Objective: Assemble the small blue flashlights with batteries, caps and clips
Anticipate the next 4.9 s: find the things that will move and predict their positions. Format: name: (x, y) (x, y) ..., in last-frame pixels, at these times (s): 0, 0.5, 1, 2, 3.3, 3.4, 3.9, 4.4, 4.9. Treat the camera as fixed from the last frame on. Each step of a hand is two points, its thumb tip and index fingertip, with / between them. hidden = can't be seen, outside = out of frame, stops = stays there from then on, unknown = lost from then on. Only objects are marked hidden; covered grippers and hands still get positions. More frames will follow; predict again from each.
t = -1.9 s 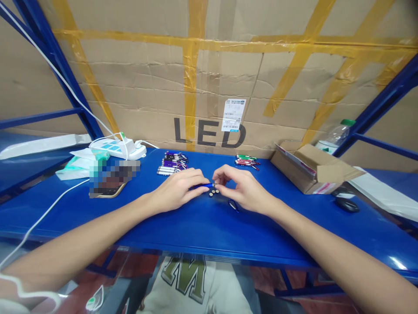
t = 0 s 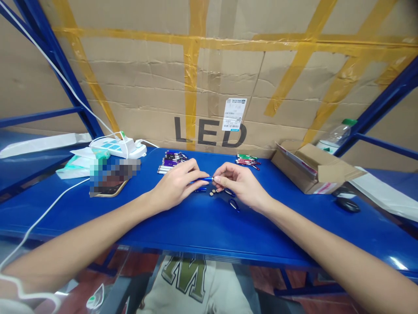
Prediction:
right hand: (212, 178)/(216, 179) (217, 179)/(215, 182) (216, 183)/(213, 185) (212, 186)/(217, 190) (211, 182)/(216, 186) stops

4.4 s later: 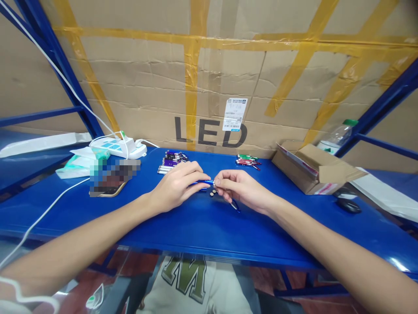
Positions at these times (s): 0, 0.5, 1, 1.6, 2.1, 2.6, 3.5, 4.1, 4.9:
blue carabiner clip: (234, 206) (234, 206) (234, 206) (234, 206) (234, 206) (230, 203) (217, 175) (215, 176) (218, 173)
right hand: (211, 182)/(216, 188) (212, 181)/(215, 185) (212, 179)/(216, 185) (217, 185)/(215, 187) (221, 190)/(226, 193) (229, 206)/(231, 206) (219, 176)/(211, 174) (216, 181)/(207, 180) (219, 178)/(211, 175)

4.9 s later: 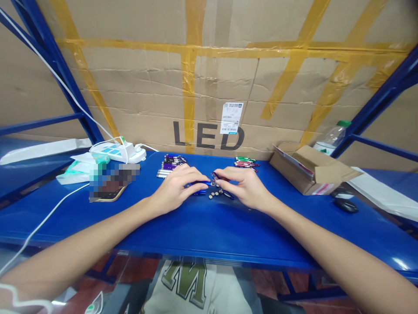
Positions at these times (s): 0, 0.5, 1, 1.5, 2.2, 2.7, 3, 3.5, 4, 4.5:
small blue flashlight: (204, 182) (204, 183) (202, 178) (201, 177) (200, 194) (202, 210) (202, 210) (203, 212) (204, 210) (204, 214)
blue carabiner clip: (216, 176) (216, 178) (215, 176) (215, 176) (218, 190) (219, 215) (220, 216) (220, 215) (222, 214) (223, 218)
small flashlight end cap: (212, 181) (212, 182) (209, 177) (208, 176) (211, 194) (212, 214) (212, 215) (212, 213) (212, 211) (213, 218)
left hand: (206, 186)/(210, 182) (206, 187)/(209, 183) (204, 181)/(206, 178) (204, 181)/(207, 175) (209, 195)/(209, 195) (210, 215)/(206, 214) (210, 215)/(206, 213) (209, 216)/(203, 214) (209, 213)/(208, 210) (210, 221)/(209, 218)
right hand: (217, 181)/(209, 178) (217, 183)/(208, 179) (217, 182)/(210, 177) (221, 177)/(214, 178) (221, 188)/(225, 196) (225, 214)/(227, 219) (226, 214)/(230, 219) (227, 214)/(235, 217) (225, 209)/(228, 211) (222, 186)/(219, 188)

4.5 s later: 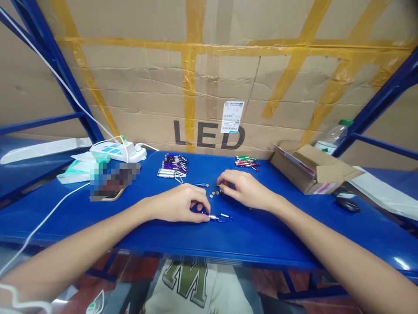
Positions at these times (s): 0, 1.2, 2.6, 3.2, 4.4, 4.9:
left hand: (211, 220)/(210, 217) (203, 182)/(202, 180) (210, 197)/(211, 194) (210, 197)/(211, 194) (206, 187)/(207, 183) (208, 192)/(210, 189)
right hand: (222, 185)/(220, 187) (214, 203)/(207, 196) (216, 191)/(208, 180) (215, 191)/(207, 181) (217, 192)/(208, 183) (215, 187)/(209, 176)

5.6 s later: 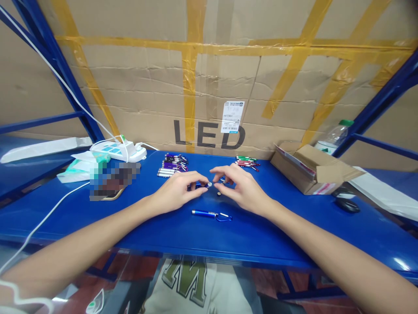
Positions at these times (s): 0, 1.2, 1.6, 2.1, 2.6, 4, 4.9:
small flashlight end cap: hidden hidden hidden (218, 184) (217, 197) (212, 188) (213, 185)
right hand: (216, 184)/(209, 174) (214, 187)/(209, 180) (214, 188)/(209, 180) (224, 184)/(219, 184) (221, 196)/(219, 199) (216, 188)/(216, 189) (217, 186)/(217, 188)

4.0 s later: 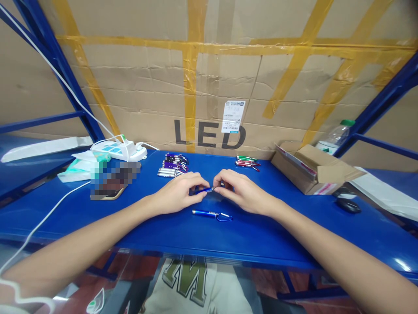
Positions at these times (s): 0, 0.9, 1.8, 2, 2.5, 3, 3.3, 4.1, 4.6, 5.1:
left hand: (207, 193)/(210, 190) (208, 187)/(210, 185) (207, 189)/(208, 185) (206, 189)/(204, 187) (205, 184)/(205, 186) (206, 186)/(207, 182) (205, 187)/(205, 188) (205, 186)/(208, 183) stops

